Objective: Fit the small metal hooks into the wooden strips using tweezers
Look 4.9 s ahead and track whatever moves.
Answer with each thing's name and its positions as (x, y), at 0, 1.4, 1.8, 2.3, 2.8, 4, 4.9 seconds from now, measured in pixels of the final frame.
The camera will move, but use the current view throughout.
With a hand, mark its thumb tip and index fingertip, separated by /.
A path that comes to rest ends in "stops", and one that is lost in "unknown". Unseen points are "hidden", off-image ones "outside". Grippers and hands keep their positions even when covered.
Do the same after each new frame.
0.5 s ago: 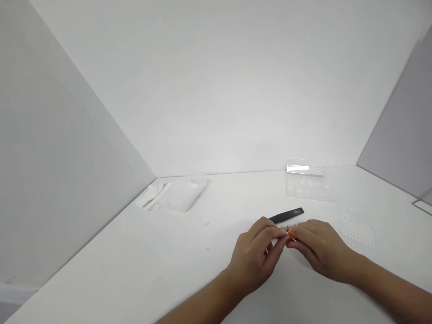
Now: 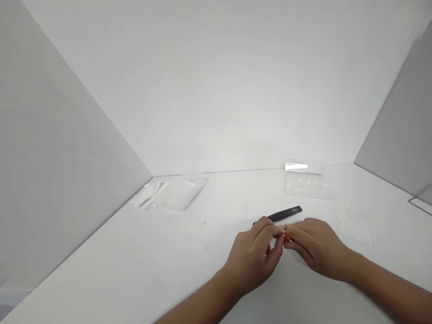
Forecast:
small metal hook: (284, 232) (284, 232) (283, 234) (281, 236) (283, 237) (287, 241) (286, 245)
left hand: (278, 237)/(284, 237) (278, 236)/(286, 234) (278, 240)/(287, 236) (276, 242)/(284, 239) (276, 241)/(284, 239) (280, 244)/(287, 246) (281, 246)/(284, 253)
right hand: (286, 239)/(295, 249) (286, 236)/(292, 243) (285, 236)/(293, 245) (286, 238)/(293, 249) (287, 241)/(293, 253) (289, 250)/(302, 255) (289, 255)/(303, 261)

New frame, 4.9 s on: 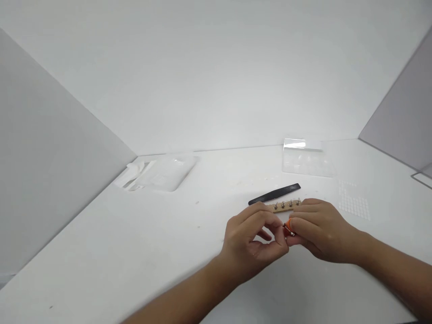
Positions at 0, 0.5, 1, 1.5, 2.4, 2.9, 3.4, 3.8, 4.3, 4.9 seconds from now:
small metal hook: (284, 226) (284, 227) (284, 222) (288, 226) (284, 219) (290, 220) (289, 221) (287, 224) (285, 229) (289, 228)
left hand: (279, 227)/(282, 234) (276, 234)/(278, 237) (285, 232)/(279, 230) (285, 235)/(287, 236) (279, 222)/(286, 222) (284, 225)/(292, 222) (283, 227)/(290, 225) (278, 229)/(288, 227) (278, 234)/(284, 232) (281, 235)/(287, 231)
right hand: (288, 238)/(301, 241) (292, 240)/(298, 243) (294, 230)/(291, 239) (292, 229)/(296, 237) (289, 220)/(291, 229) (297, 217)/(306, 239) (291, 213)/(309, 236) (290, 214)/(309, 239) (288, 217)/(307, 239) (291, 219)/(320, 240)

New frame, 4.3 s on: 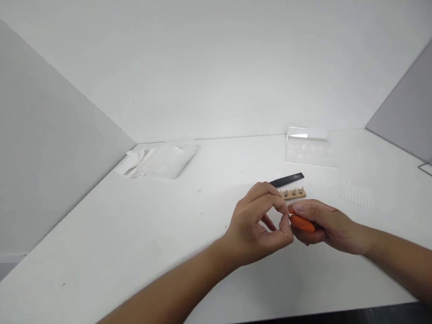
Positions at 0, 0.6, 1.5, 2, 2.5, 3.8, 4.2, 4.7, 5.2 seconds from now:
small metal hook: (290, 215) (293, 214) (297, 217) (289, 212) (267, 188) (285, 199) (285, 200) (283, 199) (270, 196)
left hand: (282, 220)/(289, 218) (285, 221)/(292, 217) (293, 218)/(296, 221) (293, 207)/(286, 216) (262, 187)/(263, 191) (283, 209)/(287, 200) (284, 206)/(288, 200) (282, 202)/(281, 200) (272, 194)/(269, 197)
right hand: (293, 203)/(311, 226) (296, 205)/(325, 227) (295, 203)/(316, 230) (294, 205)/(301, 233) (288, 202)/(277, 211) (286, 198)/(281, 201) (285, 201)/(286, 208) (285, 207)/(285, 199) (293, 203)/(287, 187)

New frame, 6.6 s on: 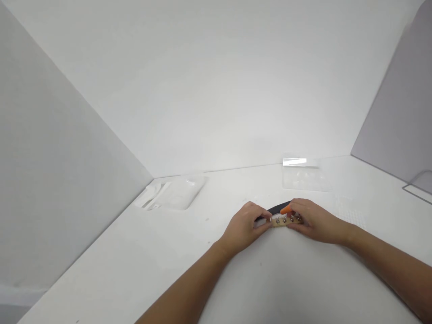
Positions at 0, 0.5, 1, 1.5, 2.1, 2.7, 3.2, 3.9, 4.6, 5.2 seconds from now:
left hand: (271, 223)/(272, 221) (269, 223)/(270, 221) (271, 220)/(268, 219) (271, 219)/(268, 217) (258, 204)/(261, 214) (261, 213)/(264, 215) (260, 214)/(264, 216) (259, 215)/(264, 216) (254, 214)/(257, 210) (254, 213)/(256, 208)
right hand: (288, 225)/(286, 220) (288, 225)/(285, 218) (312, 176)/(317, 180) (315, 176)/(318, 181) (304, 186)/(306, 189) (287, 185)/(282, 174) (291, 185)/(284, 182) (283, 183)/(282, 185) (288, 182)/(281, 173) (287, 183)/(280, 181)

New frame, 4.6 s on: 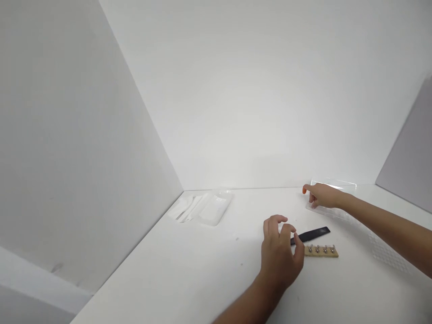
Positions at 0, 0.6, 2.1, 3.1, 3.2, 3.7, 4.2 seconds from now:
left hand: (292, 237)/(296, 233) (291, 236)/(294, 231) (293, 236)/(292, 236) (292, 235)/(290, 234) (293, 236)/(292, 234) (315, 249)/(323, 245) (341, 269)/(345, 264)
right hand: (315, 207)/(307, 197) (313, 207)/(305, 205) (354, 231)/(353, 232) (357, 239)/(353, 239) (356, 237)/(353, 236) (349, 245)/(347, 237) (345, 269)/(339, 244)

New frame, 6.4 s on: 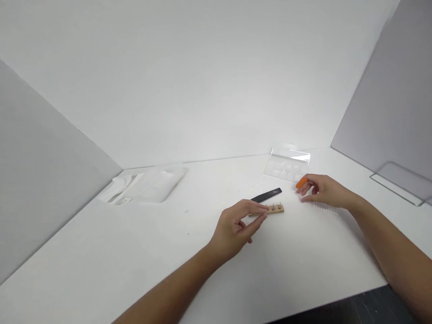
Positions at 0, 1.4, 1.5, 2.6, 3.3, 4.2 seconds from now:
left hand: (263, 217)/(268, 215) (253, 200)/(254, 206) (253, 200)/(254, 206) (261, 209)/(265, 208) (257, 202)/(259, 201) (265, 210)/(264, 214)
right hand: (301, 199)/(299, 190) (250, 205)/(250, 203) (252, 204)/(250, 204) (263, 204)/(266, 211) (264, 204)/(274, 208) (267, 208)/(272, 217)

